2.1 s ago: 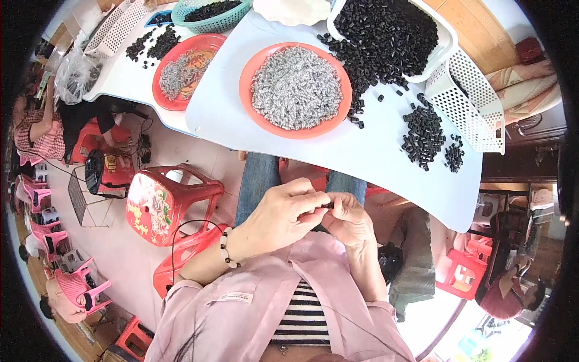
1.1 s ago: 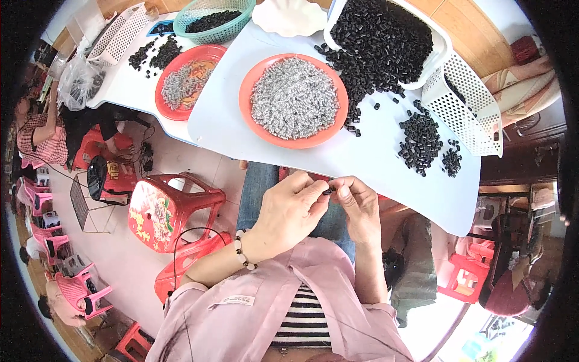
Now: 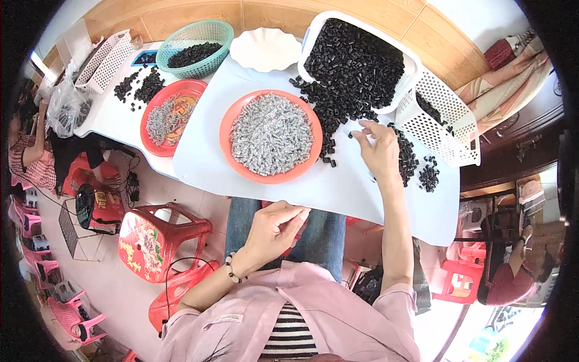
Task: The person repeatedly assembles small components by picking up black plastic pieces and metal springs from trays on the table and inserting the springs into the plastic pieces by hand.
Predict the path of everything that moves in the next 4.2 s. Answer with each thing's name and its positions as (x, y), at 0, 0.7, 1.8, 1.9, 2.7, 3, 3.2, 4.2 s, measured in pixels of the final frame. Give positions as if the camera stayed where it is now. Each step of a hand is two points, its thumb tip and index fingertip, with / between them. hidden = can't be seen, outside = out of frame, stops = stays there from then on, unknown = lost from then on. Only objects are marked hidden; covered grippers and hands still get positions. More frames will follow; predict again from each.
black plastic tube piece: (351, 136) (311, 195) (281, 198) (281, 198) (287, 213) (284, 206) (286, 206) (297, 226)
left hand: (305, 218)/(308, 209) (307, 203)/(310, 183) (284, 207)/(287, 194) (284, 207)/(287, 194) (291, 220)/(293, 206) (276, 205)/(292, 198) (276, 205)/(295, 200) (294, 227)/(304, 219)
right hand: (358, 133)/(363, 128) (311, 206)/(317, 182) (292, 143)/(291, 139) (293, 143)/(291, 139) (300, 204)/(295, 200) (304, 208)/(304, 200) (297, 215)/(298, 207) (301, 228)/(298, 220)

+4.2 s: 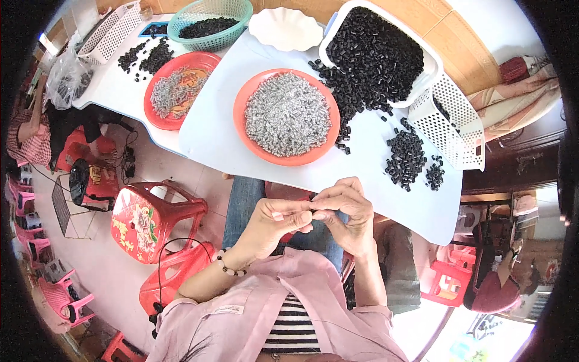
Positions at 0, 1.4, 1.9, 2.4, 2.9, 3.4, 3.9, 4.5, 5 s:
black plastic tube piece: (312, 212) (313, 203) (315, 206) (319, 207) (320, 215) (320, 221) stops
small black plastic cap: hidden (374, 135) (374, 138) (334, 208) (327, 216) (324, 222) stops
left hand: (307, 212)/(316, 205) (309, 205)/(317, 200) (310, 210)/(317, 203) (316, 214)/(322, 199) (314, 221)/(323, 206) (304, 225)/(320, 213) (294, 232)/(312, 214) (309, 227)/(313, 215) (314, 228)/(317, 216)
right hand: (314, 213)/(313, 206) (388, 139)/(388, 130) (374, 143)/(375, 138) (333, 216)/(340, 206) (327, 224)/(333, 215) (321, 227)/(327, 221) (312, 224)/(320, 223) (321, 225)/(322, 215) (319, 231)/(324, 223)

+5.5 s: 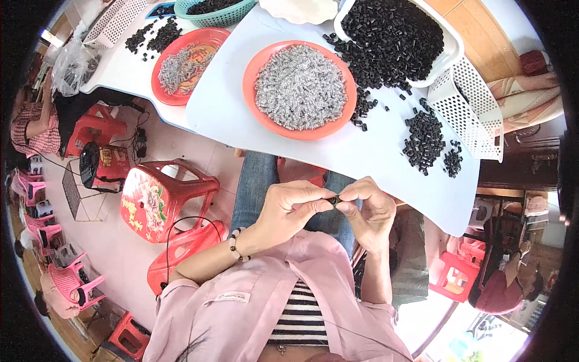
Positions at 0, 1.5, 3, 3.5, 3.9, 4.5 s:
black plastic tube piece: (332, 200) (330, 208) (340, 201) (338, 203) (340, 191) (344, 168)
left hand: (327, 206)/(332, 195) (326, 214)/(331, 200) (326, 202)/(341, 191) (329, 213)/(337, 195) (333, 207)/(334, 194) (338, 182)/(338, 166)
right hand: (337, 203)/(343, 196) (344, 216)/(348, 211) (356, 203)/(327, 188) (352, 202)/(330, 195) (346, 192)/(334, 191) (367, 174)/(349, 170)

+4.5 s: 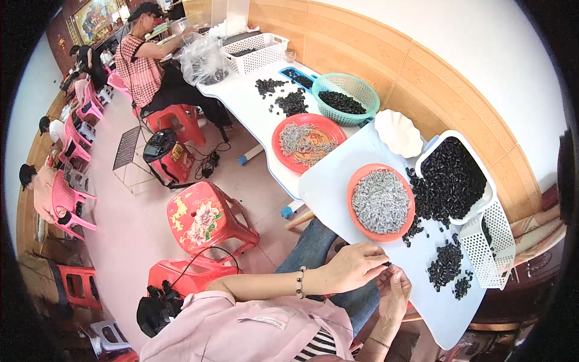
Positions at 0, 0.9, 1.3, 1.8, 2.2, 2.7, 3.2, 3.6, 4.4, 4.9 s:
black plastic tube piece: hidden hidden hidden hidden hidden (394, 257) (373, 259) (372, 255) (372, 247) (373, 250)
left hand: (381, 270)/(386, 259) (379, 271)/(388, 262) (383, 276)/(393, 263) (375, 277)/(381, 270) (377, 274)/(382, 268) (381, 263)/(384, 258) (371, 255)/(375, 255) (364, 250)/(370, 249) (369, 248)/(377, 243) (368, 255)/(378, 245)
right hand: (400, 272)/(388, 268) (399, 267)/(392, 267) (397, 273)/(399, 273) (498, 228)/(500, 230) (423, 235)/(426, 225) (400, 263)/(401, 255) (395, 241)/(397, 233) (393, 218)/(392, 214) (385, 243)/(382, 246) (381, 249)/(383, 251)

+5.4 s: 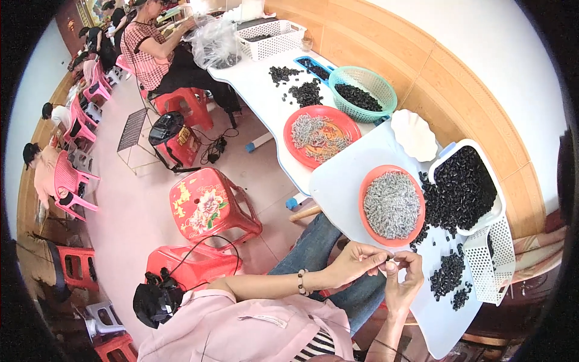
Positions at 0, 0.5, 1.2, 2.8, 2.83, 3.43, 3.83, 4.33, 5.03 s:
black plastic tube piece: (389, 259) hidden hidden (382, 275) (381, 276) (379, 285) (374, 288) (373, 290) (379, 282)
small black plastic cap: hidden hidden hidden (387, 280) (387, 281) (382, 285) (377, 289) (376, 291) (383, 283)
left hand: (385, 256)/(393, 257) (387, 266)/(389, 275) (392, 274)/(394, 276) (375, 281)/(387, 270) (375, 281)/(387, 271) (370, 285)/(385, 277) (363, 289)/(381, 281) (362, 289)/(376, 284) (373, 285)/(382, 278)
right hand: (387, 260)/(396, 258) (386, 268)/(392, 268) (419, 258)/(415, 261) (387, 284)/(390, 279) (386, 284)/(390, 280) (381, 288)/(385, 287) (375, 291)/(380, 291) (375, 294)/(380, 293) (380, 287)/(384, 285)

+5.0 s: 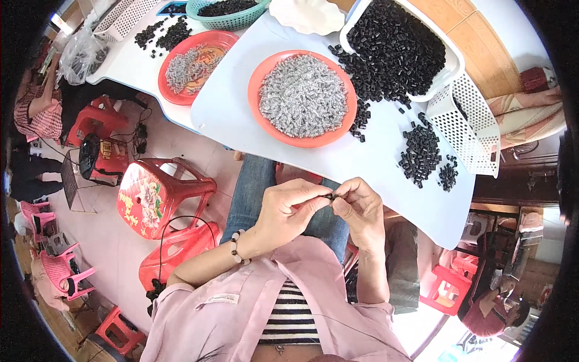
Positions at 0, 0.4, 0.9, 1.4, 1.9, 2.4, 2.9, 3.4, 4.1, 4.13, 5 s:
black plastic tube piece: (328, 196) (331, 193) (333, 191) (337, 200) (335, 203) (334, 206) stops
small black plastic cap: (334, 196) (343, 193) (345, 194) (347, 204) (344, 204) (340, 207) (339, 208) stops
left hand: (322, 202)/(329, 191) (327, 199)/(331, 188) (331, 197)/(336, 186) (330, 205)/(336, 194) (330, 206)/(336, 196) (330, 209)/(334, 198) (328, 211)/(332, 200) (326, 211)/(331, 202) (314, 211)/(331, 202) (314, 211)/(330, 202) (324, 211)/(332, 203)
right hand: (333, 202)/(338, 197) (343, 194)/(345, 190) (348, 198)/(349, 193) (351, 206)/(351, 200) (350, 209)/(350, 203) (342, 212)/(344, 208) (343, 211)/(346, 208) (339, 214)/(343, 212) (332, 215)/(337, 216) (332, 215)/(337, 216) (339, 214)/(342, 213)

